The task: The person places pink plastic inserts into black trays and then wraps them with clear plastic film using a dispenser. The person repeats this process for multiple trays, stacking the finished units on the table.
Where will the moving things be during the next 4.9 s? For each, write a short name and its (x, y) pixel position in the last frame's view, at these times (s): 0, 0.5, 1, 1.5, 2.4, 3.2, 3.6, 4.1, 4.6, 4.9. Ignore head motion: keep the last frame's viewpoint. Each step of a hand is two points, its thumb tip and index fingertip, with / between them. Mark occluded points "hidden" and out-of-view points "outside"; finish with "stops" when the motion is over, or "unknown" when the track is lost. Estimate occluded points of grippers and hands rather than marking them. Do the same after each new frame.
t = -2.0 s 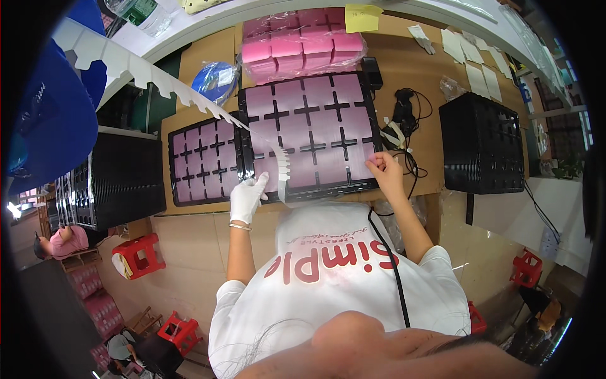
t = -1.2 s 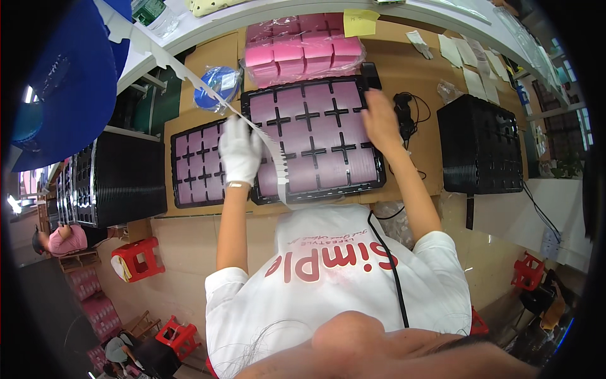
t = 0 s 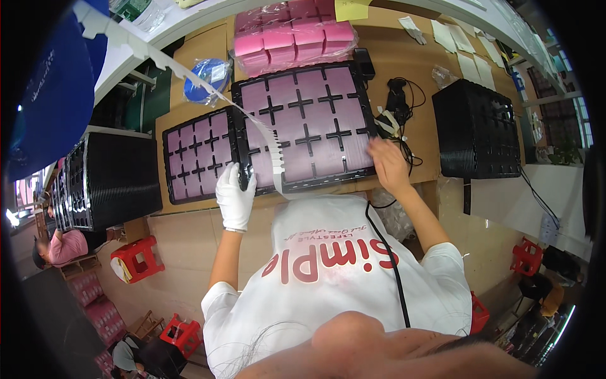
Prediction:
pink plastic insert sheet: (303, 122) (300, 123) (191, 151) (197, 152) stops
black plastic tray: (304, 126) (294, 128) (188, 155) (193, 155) (199, 157) stops
white strip of adhesive tabs: (194, 80) (194, 80) (194, 80) (194, 80) (194, 80) (236, 103) (219, 107) (224, 115) (232, 110) (232, 106)
left hand: (252, 177)/(243, 169) (253, 165)/(247, 168) (160, 191)/(156, 194) (221, 169)/(211, 159) (248, 179)/(233, 162) (267, 139)/(267, 145) (243, 153)/(246, 157) (229, 166)/(230, 167) (234, 163)/(233, 161) (229, 162)/(231, 166)
right hand: (373, 160)/(373, 143) (387, 142)/(390, 130) (413, 148)/(410, 137) (400, 160)/(402, 149) (386, 157)/(387, 145) (278, 163)/(279, 156) (271, 158)/(270, 155) (258, 90)/(259, 88) (256, 90)/(258, 89) (263, 108)/(262, 106)

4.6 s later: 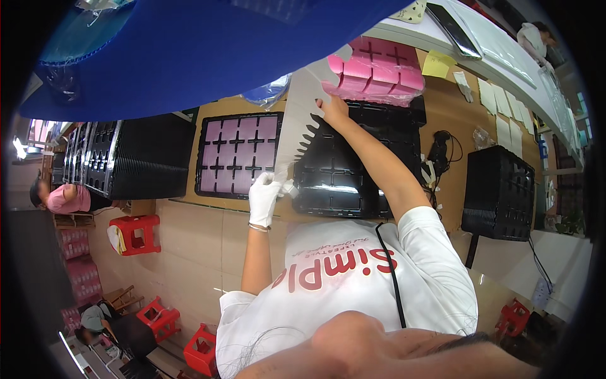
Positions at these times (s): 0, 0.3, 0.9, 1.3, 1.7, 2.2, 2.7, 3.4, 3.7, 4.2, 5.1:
white strip of adhesive tabs: (297, 123) (298, 122) (340, 130) (322, 115) (308, 119) (322, 132) (303, 148) (246, 160) (236, 154) (298, 141) (375, 177)
left hand: (283, 175)/(282, 172) (280, 173)/(279, 177) (316, 169)/(315, 163) (325, 166)/(321, 171) (320, 168)/(316, 169) (319, 173)/(315, 175) (291, 178)/(289, 184) (280, 192)/(276, 196) (285, 189)/(282, 192) (299, 183)/(296, 185) (353, 183)/(351, 186)
right hand: (317, 109)/(319, 108) (322, 128)/(321, 127) (329, 186)/(333, 182) (397, 118)/(402, 117) (397, 118)/(401, 118) (348, 168)/(341, 166) (313, 202)/(315, 198) (315, 191)/(318, 186) (327, 195)/(328, 192) (364, 188)/(370, 183) (362, 198)/(362, 190)

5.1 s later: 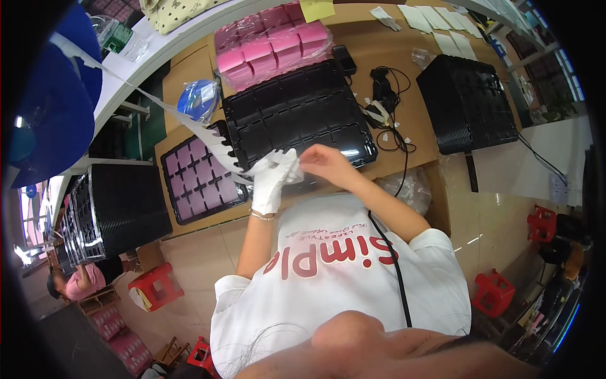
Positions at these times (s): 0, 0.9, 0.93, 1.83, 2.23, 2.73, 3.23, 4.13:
white strip of adhesive tabs: (206, 137) (206, 146) (207, 146) (167, 161) (169, 258) (178, 252) (188, 139) (165, 107)
left hand: (290, 154)/(292, 158) (277, 163)/(276, 167) (278, 163)/(276, 167) (223, 221)/(225, 217) (267, 257)/(267, 256) (289, 249)/(285, 253) (286, 248)/(285, 235) (208, 231)/(201, 224)
right hand: (307, 165)/(305, 157) (360, 148)/(363, 145) (360, 147)/(363, 145) (426, 189)/(431, 182) (349, 99)/(347, 93) (288, 52)/(283, 46) (288, 53)/(283, 47) (282, 34)/(284, 31)

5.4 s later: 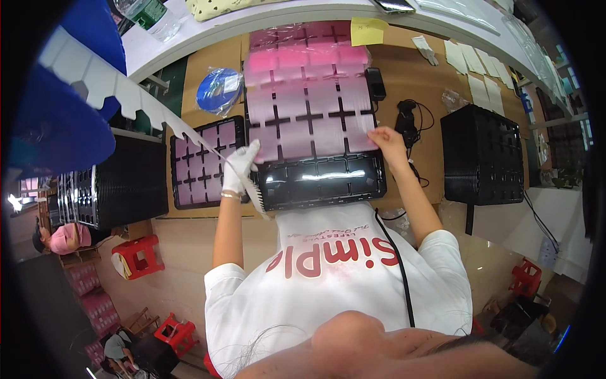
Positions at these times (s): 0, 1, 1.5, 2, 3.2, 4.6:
pink plastic insert sheet: (310, 116) (313, 147) (314, 144) (315, 143) (312, 146) (200, 166)
black plastic tray: (315, 161) (315, 161) (315, 161) (315, 161) (315, 161) (199, 168)
left hand: (259, 143)/(258, 155) (269, 183)/(263, 191) (255, 183)/(236, 182) (276, 125)/(267, 110) (262, 197)/(258, 186) (174, 196)/(171, 195)
right hand: (369, 134)/(370, 133) (372, 174)/(379, 166) (379, 172)/(386, 165) (349, 113)/(350, 96) (384, 184)/(382, 171) (416, 173)/(410, 162)

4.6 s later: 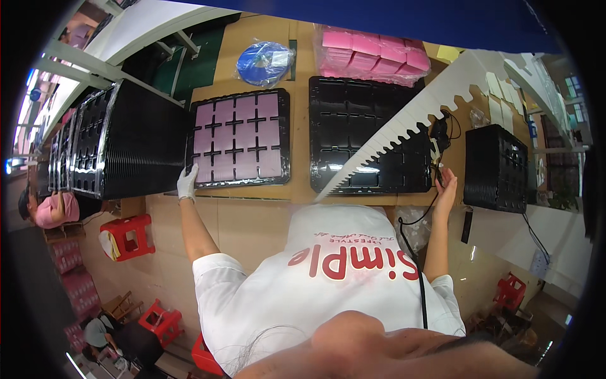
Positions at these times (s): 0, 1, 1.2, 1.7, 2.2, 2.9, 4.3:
white strip of adhesive tabs: (398, 128) (398, 128) (399, 113) (380, 120) (355, 130) (338, 100) (316, 119)
left hand: (196, 166)/(191, 165) (331, 170)/(330, 162) (338, 154)/(337, 154) (342, 168)/(341, 164) (320, 151)/(321, 151) (325, 156)/(325, 160) (300, 162)/(299, 161)
right hand: (456, 178)/(448, 168) (412, 154)/(407, 149) (360, 171)/(350, 162) (339, 178)/(339, 174) (355, 182)/(356, 178) (326, 92)/(328, 90) (336, 179)/(338, 175)

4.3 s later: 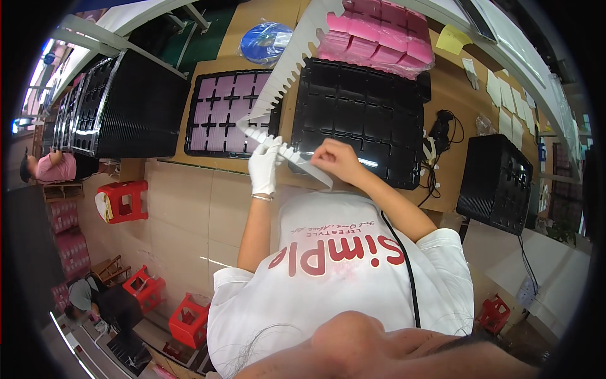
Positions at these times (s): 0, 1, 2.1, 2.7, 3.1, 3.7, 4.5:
white strip of adhesive tabs: (273, 90) (275, 93) (230, 81) (271, 85) (278, 84) (272, 84) (270, 85)
left hand: (280, 141)/(280, 141) (291, 145)/(292, 142) (307, 142)/(307, 141) (329, 142)/(328, 141) (338, 147)/(338, 146) (339, 151)/(336, 149) (332, 154)/(333, 151)
right hand: (314, 162)/(316, 158) (324, 154)/(317, 150) (401, 94)/(406, 94) (370, 145)/(362, 143) (348, 174)/(350, 171) (400, 171)/(405, 171) (399, 172)/(402, 173)

